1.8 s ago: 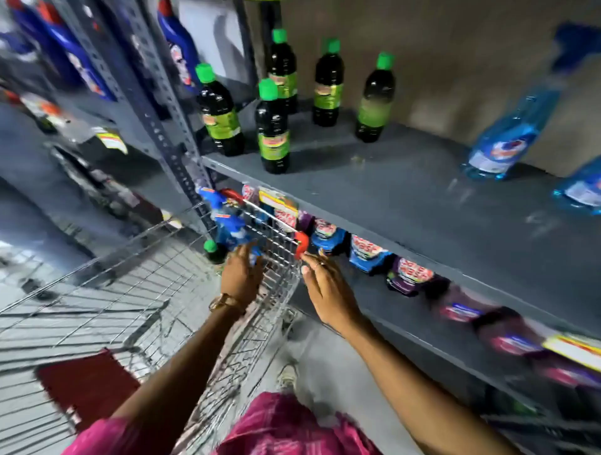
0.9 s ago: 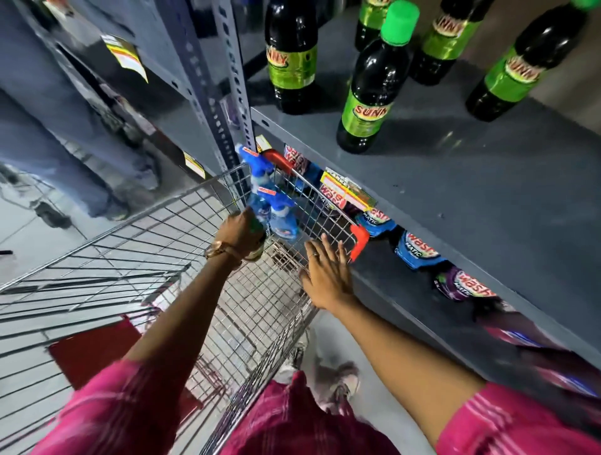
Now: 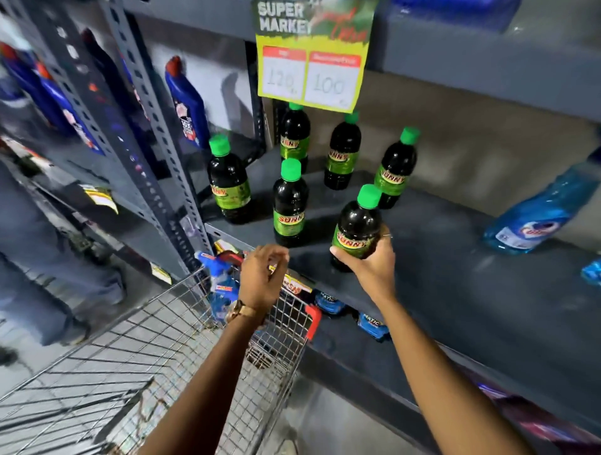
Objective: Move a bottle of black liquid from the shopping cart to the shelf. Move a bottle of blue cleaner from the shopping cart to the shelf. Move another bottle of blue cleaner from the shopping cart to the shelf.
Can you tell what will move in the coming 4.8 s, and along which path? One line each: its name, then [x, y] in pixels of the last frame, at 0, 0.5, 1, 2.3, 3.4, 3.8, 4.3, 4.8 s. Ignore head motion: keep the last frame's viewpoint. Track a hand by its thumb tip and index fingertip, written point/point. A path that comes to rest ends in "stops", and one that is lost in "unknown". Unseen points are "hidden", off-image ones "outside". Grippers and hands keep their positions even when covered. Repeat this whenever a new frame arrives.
blue Colin spray bottle: [224, 298] [224, 298] [231, 318] outside hidden hidden hidden outside
blue Colin spray bottle: [214, 270] [214, 270] [214, 270] [214, 270] [214, 270] [222, 288] [292, 286] [516, 260]
left hand: [286, 256]/[289, 255] [242, 295]/[241, 271] [245, 289]/[245, 284] outside [206, 285]/[211, 255] [214, 259]/[217, 252] [312, 235]/[311, 224] [438, 324]/[439, 287]
right hand: [334, 249]/[364, 222] [289, 321]/[304, 290] [259, 362]/[293, 325] outside [263, 363]/[278, 339] [265, 361]/[277, 333] [247, 323]/[288, 287] [465, 270]/[520, 273]

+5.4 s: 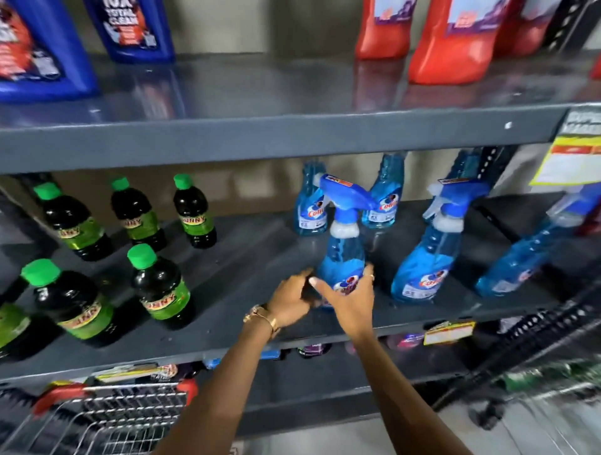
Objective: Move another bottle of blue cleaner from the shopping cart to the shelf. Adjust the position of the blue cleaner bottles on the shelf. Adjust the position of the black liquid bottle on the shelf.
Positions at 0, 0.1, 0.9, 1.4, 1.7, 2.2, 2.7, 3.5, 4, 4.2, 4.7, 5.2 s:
blue Colin spray bottle: [431, 250] [431, 250] [431, 250] [431, 250] [431, 250] [431, 250] [431, 250] [423, 252] [428, 254] [428, 253] [420, 273] [420, 273]
blue Colin spray bottle: [343, 250] [342, 249] [342, 248] [340, 254] [339, 258] [331, 259] [339, 261] stops
left hand: [319, 299]/[318, 273] [320, 280]/[314, 232] [344, 196]/[327, 167] [321, 319]/[309, 297] [321, 318]/[307, 300] [317, 316]/[295, 297] [410, 305]/[380, 284] [397, 306]/[384, 283] [396, 307]/[383, 280] [399, 304]/[382, 281] [300, 348]/[283, 327] [162, 336]/[150, 327]
right hand: [313, 283]/[345, 265] [314, 293]/[344, 275] [320, 297]/[346, 274] [343, 306]/[348, 283] [342, 310]/[349, 289] [337, 313]/[345, 293] [417, 298]/[442, 257] [419, 299]/[422, 278] [419, 302]/[423, 281] [420, 303]/[424, 276] [365, 355]/[359, 351] [149, 334]/[184, 284]

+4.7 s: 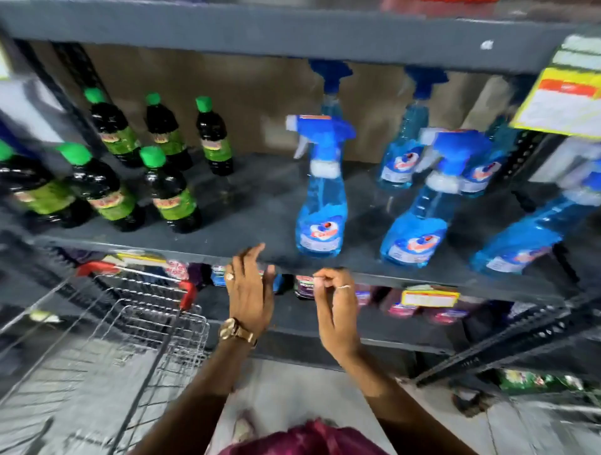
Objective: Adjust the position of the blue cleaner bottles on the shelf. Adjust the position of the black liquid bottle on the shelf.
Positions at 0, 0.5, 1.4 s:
black Sunny bottle with green cap: [172, 191] [173, 192] [182, 201]
left hand: [269, 263]/[261, 245] [165, 232]/[160, 226] [166, 236]/[169, 214]
right hand: [320, 279]/[316, 274] [154, 227]/[191, 197] [171, 238]/[189, 209]

